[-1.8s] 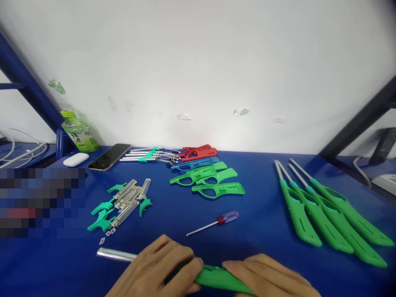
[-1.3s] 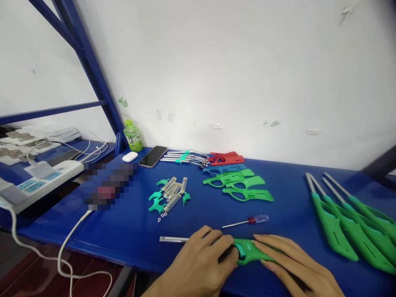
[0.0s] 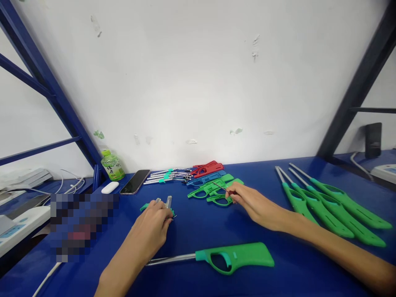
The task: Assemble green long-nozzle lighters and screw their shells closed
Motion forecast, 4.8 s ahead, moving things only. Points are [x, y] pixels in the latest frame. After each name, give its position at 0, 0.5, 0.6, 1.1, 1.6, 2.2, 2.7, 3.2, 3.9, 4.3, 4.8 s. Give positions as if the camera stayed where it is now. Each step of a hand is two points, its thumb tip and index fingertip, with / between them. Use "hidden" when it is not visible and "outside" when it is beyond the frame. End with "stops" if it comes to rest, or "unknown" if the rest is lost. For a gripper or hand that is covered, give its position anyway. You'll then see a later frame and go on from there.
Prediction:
green long-nozzle lighter: [218, 257] [218, 258] [216, 260] [212, 254] [205, 241] [204, 248] [208, 244] stops
small screwdriver with purple and red handle: [233, 224] [234, 224] [234, 225] [233, 216] [237, 228] [234, 224] [244, 200] [239, 205] [241, 205] stops
left hand: [176, 223]/[173, 212] [172, 212]/[170, 214] [169, 208]/[169, 215] [160, 202]/[162, 201] [169, 207]/[171, 207] [190, 217]/[195, 221] [199, 212]/[205, 213] [212, 220]/[215, 225] [214, 220]/[217, 220] [215, 219]/[217, 217] [214, 219]/[217, 215]
right hand: [228, 205]/[226, 200] [246, 269]/[238, 238] [246, 264]/[238, 241] [238, 261]/[234, 234] [230, 247]/[238, 233] [231, 233]/[239, 229] [238, 197]/[246, 197] [241, 201]/[241, 203] [244, 201]/[243, 203] [245, 202]/[244, 204] [247, 202]/[246, 206]

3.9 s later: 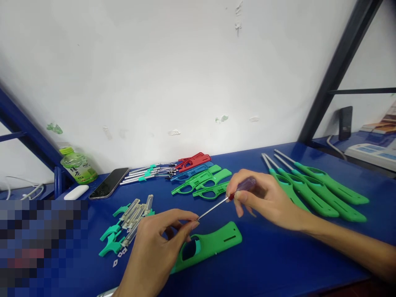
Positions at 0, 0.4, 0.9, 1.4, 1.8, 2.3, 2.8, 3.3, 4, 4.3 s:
small screwdriver with purple and red handle: [227, 198] [228, 198] [229, 198] [231, 198] [230, 198] [229, 196] [251, 202] [249, 204] [242, 204] [244, 206]
tiny silver screw: [198, 219] [198, 218] [199, 218] [200, 217] [200, 216] [203, 217] [233, 226] hidden hidden hidden
left hand: [197, 219]/[201, 218] [198, 218]/[201, 216] [197, 218]/[201, 213] [197, 219]/[202, 218] [196, 217]/[201, 216] [198, 220]/[204, 217] [226, 227]/[235, 222] [230, 226]/[241, 227] [227, 221]/[239, 225] [229, 235]/[232, 221]
right hand: [230, 193]/[229, 196] [232, 194]/[231, 197] [233, 195]/[233, 199] [234, 191]/[233, 196] [233, 194]/[232, 198] [230, 198]/[234, 188] [248, 201]/[247, 185] [244, 204]/[235, 200] [238, 203]/[228, 200] [241, 201]/[226, 201]

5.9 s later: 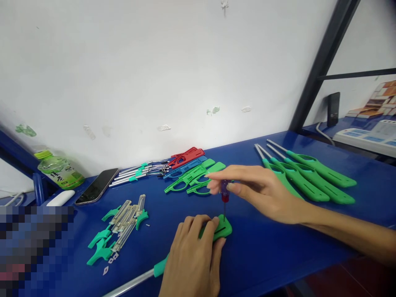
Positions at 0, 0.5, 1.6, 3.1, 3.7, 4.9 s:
green long-nozzle lighter: [177, 252] [177, 251] [177, 251] [177, 252] [176, 251] [179, 268]
small screwdriver with purple and red handle: [225, 198] [227, 201] [228, 201] [227, 202] [227, 202] [206, 207]
left hand: [215, 236]/[222, 223] [215, 236]/[222, 224] [214, 236]/[222, 224] [215, 236]/[222, 223] [216, 237]/[223, 223] [220, 249]/[230, 228]
right hand: [227, 186]/[207, 181] [225, 200]/[213, 193] [222, 203]/[209, 189] [224, 201]/[213, 195] [223, 196]/[216, 199] [208, 209]/[211, 205]

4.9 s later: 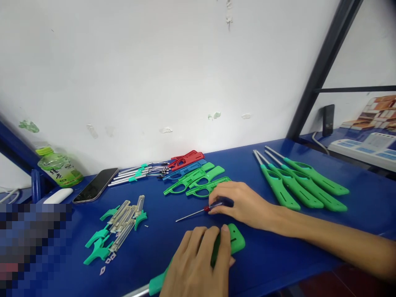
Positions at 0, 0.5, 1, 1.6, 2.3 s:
green long-nozzle lighter: [179, 266] [215, 261] [253, 193] [243, 204] [243, 204]
right hand: [207, 212]/[210, 208] [220, 263]/[202, 264] [245, 174]/[248, 171] [221, 187]/[218, 178] [217, 197]/[214, 188]

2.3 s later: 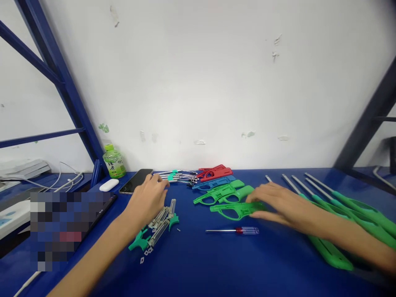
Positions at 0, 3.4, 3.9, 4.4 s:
green lighter shell half: [238, 209] [237, 267] stops
right hand: [253, 217]/[248, 206] [250, 269]/[248, 269] [251, 270]/[248, 271] [251, 276]/[244, 267]

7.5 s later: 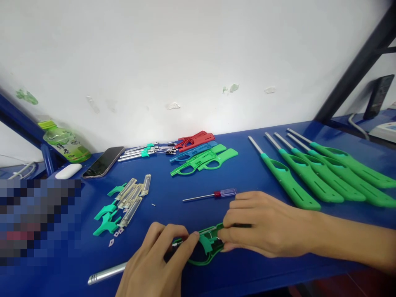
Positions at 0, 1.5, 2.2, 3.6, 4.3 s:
left hand: [169, 250]/[196, 233] [186, 255]/[200, 239] [184, 261]/[198, 239] [142, 230]/[153, 218] [115, 222]/[114, 219]
right hand: [224, 248]/[223, 240] [220, 246]/[232, 247] [223, 252]/[219, 245] [222, 232]/[209, 232] [226, 201]/[212, 198]

